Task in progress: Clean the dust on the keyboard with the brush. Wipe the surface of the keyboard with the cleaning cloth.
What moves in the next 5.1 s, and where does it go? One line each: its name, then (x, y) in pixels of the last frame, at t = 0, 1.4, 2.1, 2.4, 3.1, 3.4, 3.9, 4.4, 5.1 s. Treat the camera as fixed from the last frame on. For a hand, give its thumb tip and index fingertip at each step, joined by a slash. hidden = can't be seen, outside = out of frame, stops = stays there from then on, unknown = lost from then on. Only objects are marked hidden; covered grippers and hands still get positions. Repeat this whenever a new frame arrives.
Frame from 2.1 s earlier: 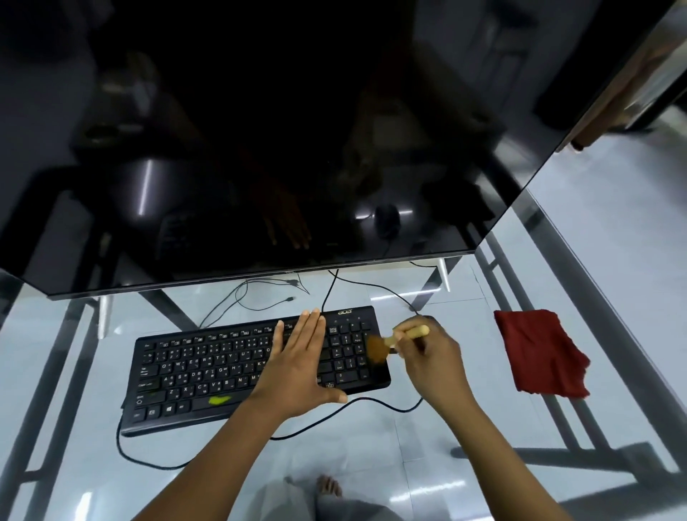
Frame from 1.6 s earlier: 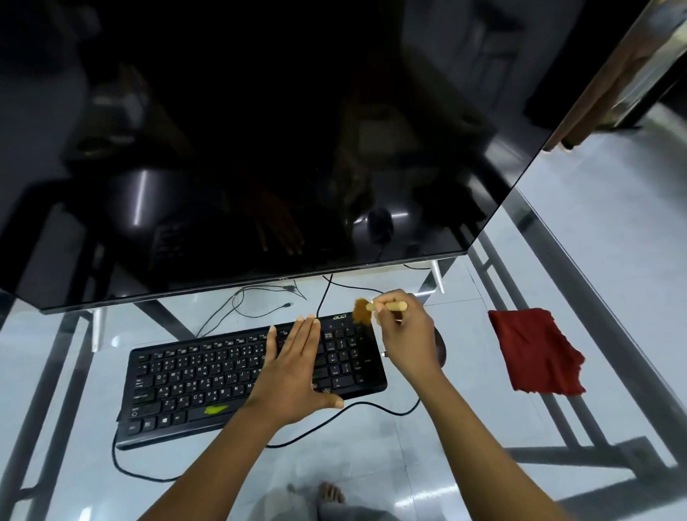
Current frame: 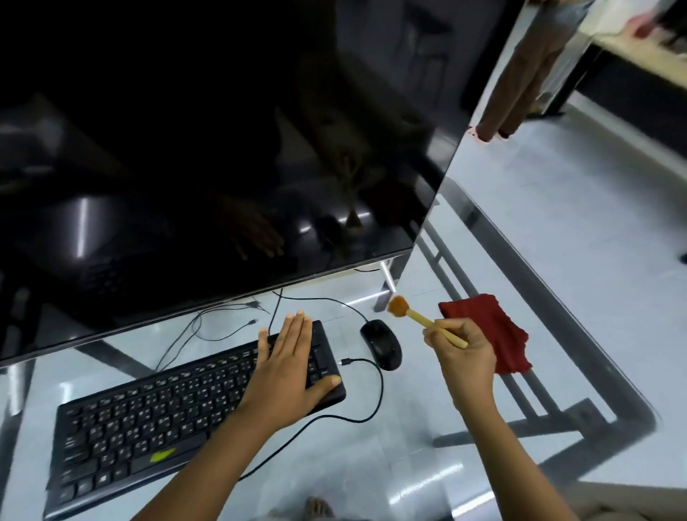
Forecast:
yellow-handled dusting brush: (428, 323) (430, 356) stops
red cleaning cloth: (491, 331) (302, 363) (289, 375) (281, 380) (300, 369) (293, 383) (320, 382) (304, 392) (294, 370)
left hand: (340, 373)/(306, 311) (273, 409)/(219, 337) (259, 431)/(214, 346) stops
right hand: (430, 330)/(434, 328) (292, 369)/(284, 351) (261, 391)/(237, 373) (222, 397)/(258, 394) (266, 394)/(273, 383) (269, 405)/(257, 396) (306, 409)/(279, 402) (276, 413)/(265, 410) (256, 378)/(276, 378)

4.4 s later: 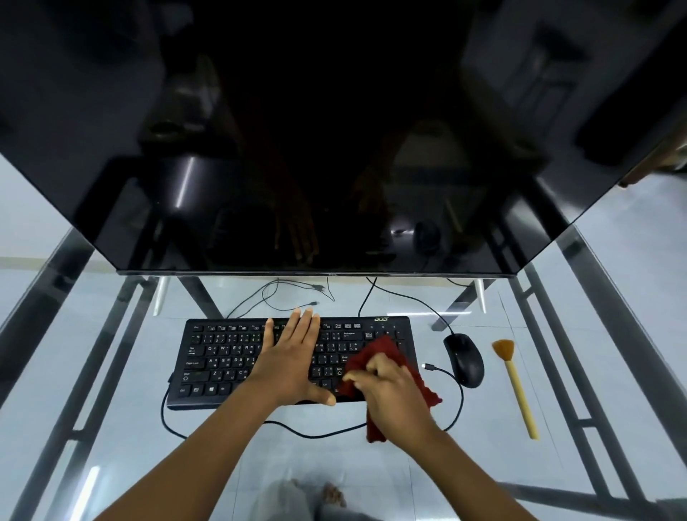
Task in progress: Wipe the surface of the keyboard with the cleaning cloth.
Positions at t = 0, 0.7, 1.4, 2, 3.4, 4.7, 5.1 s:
red cleaning cloth: (386, 378) (383, 354) (401, 337) (404, 350) (376, 380) (377, 346) (400, 352)
right hand: (359, 387)/(348, 381) (350, 350)/(364, 356) (379, 325)/(380, 309) (387, 347)/(381, 323) (352, 396)/(338, 382) (357, 345)/(351, 323) (389, 347)/(384, 326)

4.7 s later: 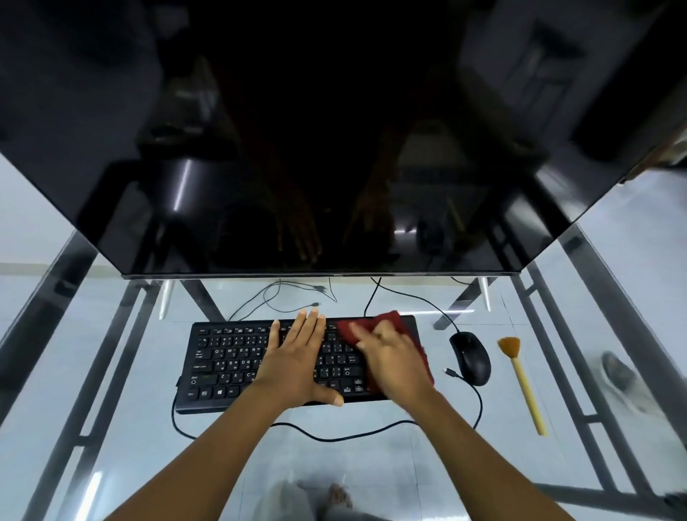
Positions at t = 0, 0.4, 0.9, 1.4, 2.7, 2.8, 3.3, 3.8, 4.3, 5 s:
red cleaning cloth: (384, 346) (407, 351) (380, 382) (358, 349) (315, 377) (324, 376) (283, 383) (321, 346) (251, 353) (248, 340)
left hand: (347, 399)/(321, 311) (346, 399)/(320, 311) (340, 403)/(316, 312) (229, 408)/(196, 327) (217, 407)/(192, 329) (218, 405)/(191, 329) (219, 407)/(192, 330) (221, 404)/(190, 329) (220, 407)/(188, 327) (221, 405)/(173, 322)
right hand: (364, 346)/(357, 324) (396, 347)/(390, 326) (354, 401)/(341, 379) (331, 344)/(324, 318) (305, 391)/(284, 379) (305, 389)/(289, 376) (257, 398)/(245, 391) (307, 335)/(302, 305) (232, 357)/(216, 327) (237, 339)/(225, 313)

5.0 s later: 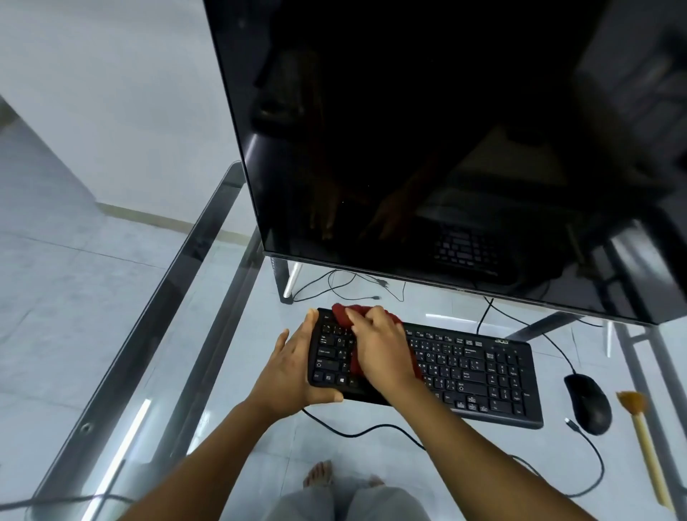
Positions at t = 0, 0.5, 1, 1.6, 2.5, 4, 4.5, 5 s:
red cleaning cloth: (370, 337) (352, 365) (358, 378) (353, 358) (372, 366) (355, 345) (359, 376) (380, 364)
right hand: (359, 334)/(351, 307) (338, 380)/(323, 369) (338, 400)/(316, 383) (323, 377)/(302, 370) (365, 377)/(344, 370) (336, 352)/(325, 324) (328, 390)/(336, 384) (352, 366)/(366, 367)

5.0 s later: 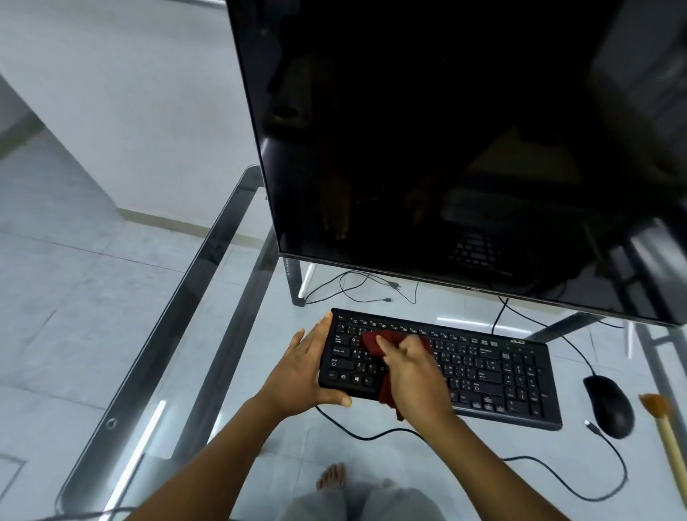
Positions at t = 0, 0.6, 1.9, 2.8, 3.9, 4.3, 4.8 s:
red cleaning cloth: (395, 362) (386, 338) (414, 389) (369, 366) (394, 370) (387, 370) (391, 345)
right hand: (368, 364)/(381, 366) (376, 318)/(373, 303) (393, 417)/(368, 395) (334, 377)/(326, 369) (381, 383)/(366, 365) (371, 383)/(354, 372) (380, 324)/(372, 309)

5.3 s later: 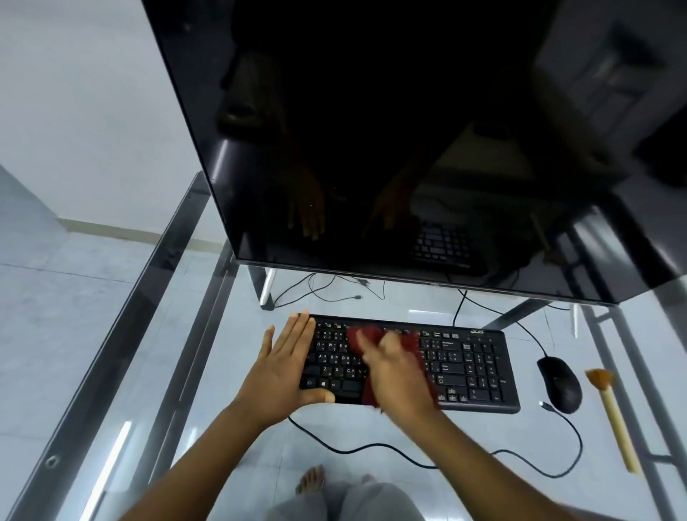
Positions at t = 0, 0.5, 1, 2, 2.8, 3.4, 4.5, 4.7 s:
red cleaning cloth: (390, 360) (417, 354) (396, 372) (429, 408) (500, 402) (506, 407) (462, 351) (447, 359)
left hand: (338, 395)/(311, 315) (379, 401)/(356, 312) (375, 402)/(342, 322) (387, 417)/(375, 331) (433, 404)/(425, 329) (435, 405)/(420, 328) (433, 402)/(396, 333) (434, 402)/(395, 334)
right hand: (372, 360)/(350, 330) (404, 332)/(396, 306) (354, 382)/(362, 375) (417, 425)/(399, 395) (484, 400)/(472, 388) (500, 395)/(488, 380) (452, 346)/(458, 321) (422, 371)/(420, 333)

